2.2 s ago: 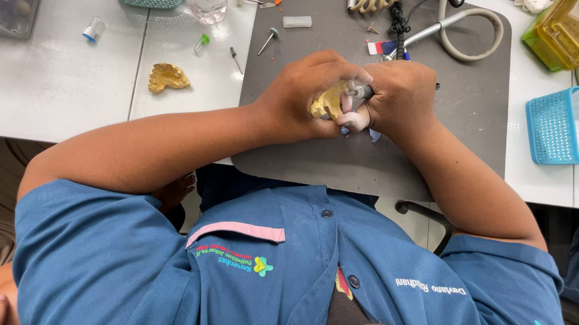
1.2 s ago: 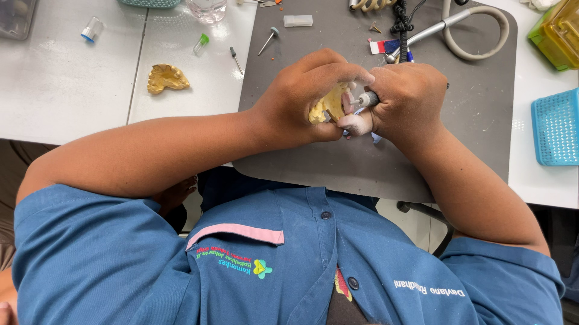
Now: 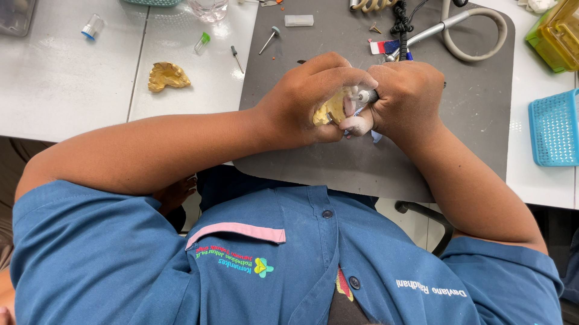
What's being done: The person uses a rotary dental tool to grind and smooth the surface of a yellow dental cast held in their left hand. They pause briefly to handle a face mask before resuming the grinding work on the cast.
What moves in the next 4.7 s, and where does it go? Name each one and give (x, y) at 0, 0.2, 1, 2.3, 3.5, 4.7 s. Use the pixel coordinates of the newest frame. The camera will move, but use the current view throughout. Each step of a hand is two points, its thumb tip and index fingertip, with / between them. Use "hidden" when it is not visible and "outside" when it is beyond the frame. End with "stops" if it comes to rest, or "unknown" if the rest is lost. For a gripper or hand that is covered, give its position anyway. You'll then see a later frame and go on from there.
yellow dental cast with pink denture piece: (332, 107) (332, 106) (346, 70) (347, 45) (347, 60) (346, 53)
rotary dental handpiece: (370, 96) (370, 93) (380, 78) (417, 106) (387, 120) (382, 127)
left hand: (344, 130)/(370, 84) (345, 127)/(371, 80) (351, 92)/(378, 18) (353, 76)/(356, 16) (355, 106)/(348, 35) (356, 99)/(362, 14)
right hand: (333, 118)/(375, 98) (331, 116)/(375, 94) (357, 74)/(358, 67) (386, 76)/(417, 41) (364, 104)/(372, 51) (362, 112)/(374, 48)

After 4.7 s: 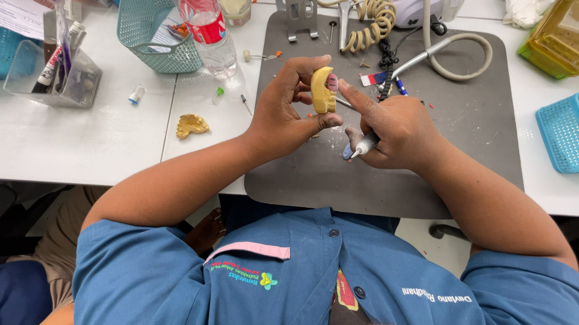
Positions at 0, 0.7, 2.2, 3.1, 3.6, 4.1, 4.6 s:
yellow dental cast with pink denture piece: (323, 90) (310, 102) (313, 95) (314, 95) (318, 113) (319, 121) (320, 122)
rotary dental handpiece: (367, 144) (371, 116) (363, 121) (387, 73) (371, 119) (362, 125) (361, 125)
left hand: (340, 123)/(328, 61) (297, 77)/(328, 72) (337, 124)/(330, 83) (337, 117)/(334, 76) (341, 142)/(336, 102) (344, 148)/(329, 108) (342, 148)/(327, 110)
right hand: (352, 135)/(343, 83) (344, 115)/(347, 79) (341, 122)/(351, 102) (371, 79)/(378, 81) (337, 142)/(375, 124) (331, 145)/(370, 128) (331, 143)/(371, 126)

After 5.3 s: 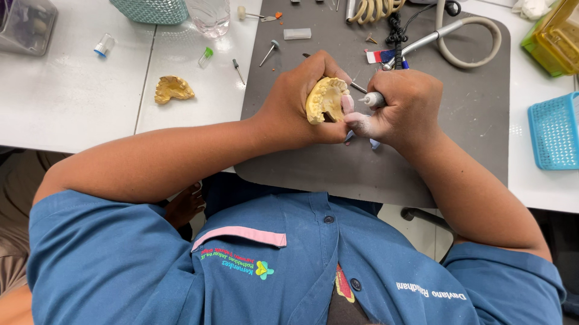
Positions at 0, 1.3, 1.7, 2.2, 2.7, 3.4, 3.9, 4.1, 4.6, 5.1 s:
left hand: (348, 128)/(338, 84) (344, 111)/(346, 80) (343, 113)/(343, 83) (343, 113)/(346, 81) (344, 113)/(343, 83) (343, 117)/(343, 83) (342, 117)/(343, 84) (343, 118)/(344, 85) (344, 119)/(345, 87) (343, 115)/(341, 84)
right hand: (337, 116)/(378, 102) (332, 125)/(386, 109) (333, 122)/(390, 112) (338, 110)/(382, 112) (345, 107)/(381, 112) (341, 112)/(382, 112) (328, 130)/(380, 109) (329, 131)/(380, 109) (330, 136)/(380, 110) (330, 126)/(381, 109)

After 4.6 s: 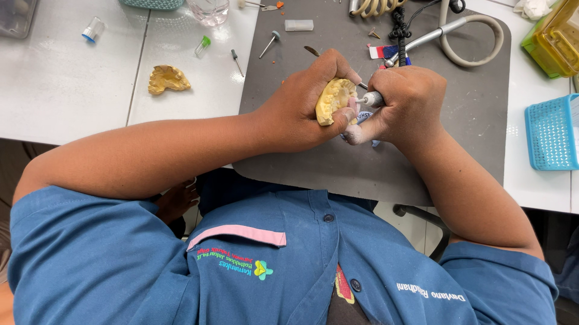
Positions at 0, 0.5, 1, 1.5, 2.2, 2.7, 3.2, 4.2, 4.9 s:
right hand: (330, 132)/(382, 106) (331, 121)/(382, 106) (330, 125)/(381, 105) (329, 114)/(381, 103) (328, 119)/(380, 104) (333, 113)/(381, 104) (329, 124)/(381, 104) (329, 135)/(380, 105) (333, 142)/(382, 105)

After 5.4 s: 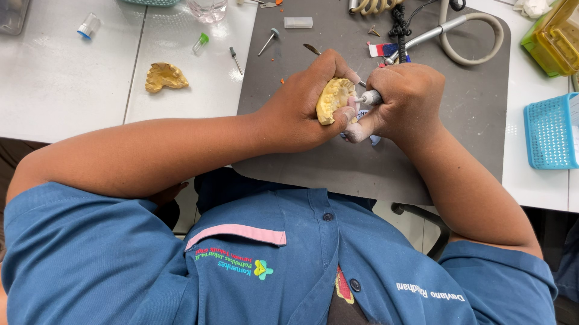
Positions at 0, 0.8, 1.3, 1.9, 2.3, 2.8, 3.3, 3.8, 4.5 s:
right hand: (328, 131)/(382, 103) (334, 138)/(383, 104) (333, 134)/(387, 105) (338, 100)/(382, 100) (330, 122)/(383, 100) (332, 129)/(381, 98) (334, 136)/(385, 101) (333, 133)/(382, 100) (332, 112)/(379, 97)

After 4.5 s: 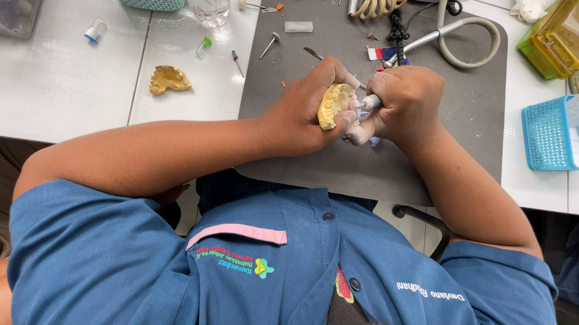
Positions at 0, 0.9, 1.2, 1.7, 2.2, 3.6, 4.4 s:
yellow dental cast with pink denture piece: (337, 105) (337, 104) (337, 105) (337, 102) (335, 98) (335, 100) (288, 18)
rotary dental handpiece: (372, 103) (371, 102) (372, 101) (374, 97) (374, 103) (370, 101) (407, 64)
left hand: (348, 118)/(348, 86) (349, 117)/(349, 86) (349, 116)/(349, 87) (351, 116)/(350, 85) (347, 110)/(347, 77) (346, 114)/(347, 80) (302, 25)/(290, 3)
right hand: (332, 114)/(378, 100) (333, 137)/(379, 98) (333, 135)/(379, 98) (333, 125)/(384, 96) (336, 139)/(385, 103) (327, 128)/(377, 98) (378, 68)/(404, 84)

